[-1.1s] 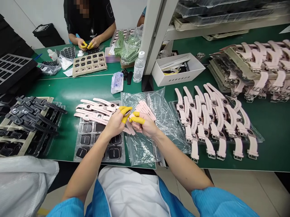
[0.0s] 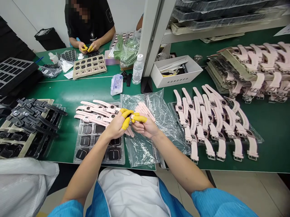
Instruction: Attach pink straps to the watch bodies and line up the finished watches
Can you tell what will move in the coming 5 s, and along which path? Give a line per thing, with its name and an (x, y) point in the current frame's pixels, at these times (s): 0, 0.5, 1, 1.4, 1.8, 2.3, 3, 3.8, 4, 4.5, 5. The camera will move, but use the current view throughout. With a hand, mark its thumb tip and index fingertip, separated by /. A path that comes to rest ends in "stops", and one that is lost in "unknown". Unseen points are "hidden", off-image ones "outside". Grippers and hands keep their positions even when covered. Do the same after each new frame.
smartwatch with pink straps: (130, 117) (129, 118) (113, 115) (100, 129) stops
smartwatch with pink straps: (87, 129) (87, 129) (87, 129) (87, 129) (87, 129) (85, 130) (126, 115) (129, 119) (128, 119) (109, 108) (114, 110)
pink strap pieces: hidden hidden hidden hidden hidden (138, 112) (133, 123) (136, 126) (136, 128) (123, 117) (133, 115)
left hand: (128, 119)/(135, 112) (130, 120)/(134, 113) (109, 117)/(114, 108) (91, 126)/(94, 127) (87, 128)/(86, 129) (85, 131)/(85, 131) (121, 120)/(130, 111) (128, 122)/(133, 115) (129, 124)/(132, 119) (114, 107)/(112, 106) (117, 109)/(117, 104)
right hand: (131, 118)/(133, 122) (129, 118)/(133, 121) (130, 121)/(129, 123) (110, 135)/(113, 136) (130, 119)/(130, 119) (136, 115)/(137, 118) (128, 117)/(130, 123) (128, 119)/(132, 122) (127, 122)/(134, 124) (127, 118)/(128, 126) (129, 116)/(133, 119)

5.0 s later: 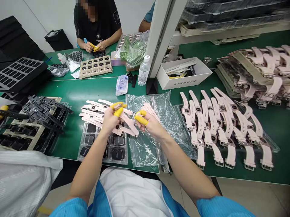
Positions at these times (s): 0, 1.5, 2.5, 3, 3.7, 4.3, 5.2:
smartwatch with pink straps: (119, 109) (133, 116) (89, 126) stops
smartwatch with pink straps: (118, 140) (118, 140) (118, 140) (118, 140) (117, 125) (130, 117) (129, 120)
pink strap pieces: hidden hidden hidden (142, 114) (146, 114) (135, 122) (136, 126)
left hand: (122, 108)/(122, 104) (133, 121)/(140, 113) (82, 130)/(85, 128) (92, 126)/(91, 124) (119, 127)/(120, 124) (125, 121)/(135, 113) (129, 120)/(135, 117)
right hand: (134, 116)/(138, 119) (134, 118)/(137, 122) (142, 116)/(144, 113) (143, 118)/(143, 118) (145, 108)/(144, 114) (132, 119)/(134, 125) (132, 119)/(133, 124)

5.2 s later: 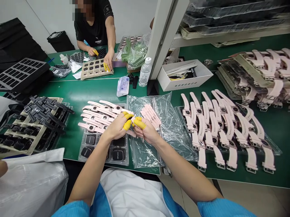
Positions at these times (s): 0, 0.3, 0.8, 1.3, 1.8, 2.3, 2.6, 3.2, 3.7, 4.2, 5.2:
smartwatch with pink straps: (130, 121) (128, 118) (125, 112) (132, 118) (134, 120) (133, 122) (133, 119) (118, 140) stops
smartwatch with pink straps: (104, 141) (104, 141) (104, 141) (104, 141) (104, 141) (104, 141) (104, 141) (104, 141) (104, 141) (101, 141) (135, 115)
pink strap pieces: (137, 127) (142, 130) (138, 118) (137, 121) hidden hidden hidden hidden hidden hidden hidden
pink strap pieces: hidden hidden hidden hidden hidden hidden hidden hidden hidden (144, 111) (140, 122)
left hand: (131, 121)/(136, 118) (133, 120)/(132, 115) (127, 114)/(129, 108) (130, 120)/(138, 113) (133, 125)/(138, 117) (132, 125)/(137, 119) (132, 123)/(138, 112) (108, 136)/(112, 137) (101, 143)/(105, 139) (100, 141)/(101, 141) (130, 117)/(140, 111)
right hand: (133, 119)/(134, 125) (136, 118)/(135, 123) (136, 118)/(138, 122) (135, 120)/(136, 124) (134, 120)/(138, 124) (133, 120)/(138, 125) (136, 120)/(137, 123) (130, 147)/(130, 146) (145, 118)/(146, 117) (144, 116)/(143, 115) (138, 116)/(138, 120)

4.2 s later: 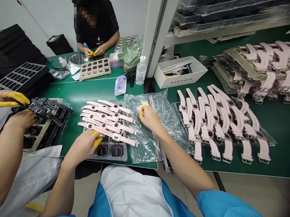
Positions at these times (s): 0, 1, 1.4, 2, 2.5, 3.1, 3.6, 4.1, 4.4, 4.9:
smartwatch with pink straps: (99, 138) (131, 113) (131, 113) (124, 110) (131, 112) (132, 114) (132, 112) (104, 133) (102, 138) (101, 137)
pink strap pieces: (141, 109) (136, 118) (138, 121) (134, 119) (134, 117) hidden hidden hidden hidden hidden
left hand: (99, 139)/(100, 139) (127, 115)/(136, 109) (131, 116)/(136, 110) (127, 108)/(125, 107) (130, 116)/(138, 108) (131, 116)/(138, 109) (133, 117)/(139, 105) (91, 131)/(96, 131) (93, 132)/(96, 133) (86, 144)/(92, 136)
right hand: (142, 114)/(140, 113) (133, 113)/(134, 117) (134, 112)/(136, 118) (133, 112)/(131, 120) (131, 116)/(133, 120) (133, 113)/(137, 118) (134, 115)/(136, 117) (119, 137)/(116, 134) (113, 142)/(117, 142) (143, 113)/(144, 111)

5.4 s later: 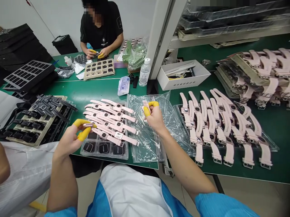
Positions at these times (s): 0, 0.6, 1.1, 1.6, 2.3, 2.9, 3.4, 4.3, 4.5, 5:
smartwatch with pink straps: (88, 125) (133, 113) (133, 113) (130, 113) (133, 113) (134, 114) (133, 116) (98, 119) (89, 132) (90, 134)
pink strap pieces: (146, 107) (138, 119) (138, 120) (138, 122) (137, 117) hidden hidden hidden hidden hidden
left hand: (89, 129)/(91, 125) (127, 117)/(138, 110) (131, 115)/(138, 109) (133, 116)/(134, 108) (131, 116)/(139, 110) (133, 116)/(139, 109) (132, 119)/(139, 112) (97, 122)/(103, 122) (83, 134)/(88, 134) (84, 129)/(82, 128)
right hand: (143, 107)/(145, 107) (134, 115)/(134, 119) (136, 112)/(137, 118) (135, 112)/(135, 118) (133, 115)/(135, 120) (136, 113)/(139, 118) (134, 115)/(138, 119) (134, 116)/(133, 119) (142, 114)/(144, 112) (147, 114)/(146, 111)

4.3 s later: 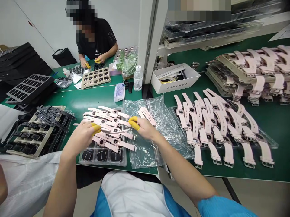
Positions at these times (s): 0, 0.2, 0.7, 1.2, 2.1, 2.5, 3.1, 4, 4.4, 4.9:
smartwatch with pink straps: (94, 127) (87, 140) (88, 142) stops
smartwatch with pink straps: (116, 157) (116, 157) (116, 157) (118, 157) (127, 121) (127, 120) (127, 123) (126, 122) (113, 115) (126, 119)
pink strap pieces: hidden hidden (144, 113) (142, 116) (131, 125) (131, 126) (133, 130) (131, 127) (125, 124) (130, 124)
left hand: (94, 130)/(100, 129) (81, 143)/(86, 142) (83, 138)/(81, 137) (117, 160)/(116, 162) (125, 125)/(132, 117) (125, 124)/(132, 116) (126, 125)/(129, 121) (127, 124)/(130, 119) (115, 113)/(115, 112) (126, 123)/(132, 115)
right hand: (129, 122)/(129, 124) (139, 119)/(140, 116) (143, 119)/(143, 116) (141, 115)/(140, 111) (126, 124)/(130, 128) (129, 122)/(131, 126) (128, 122)/(135, 129) (128, 121)/(133, 128) (127, 122)/(128, 131) (127, 121)/(131, 126)

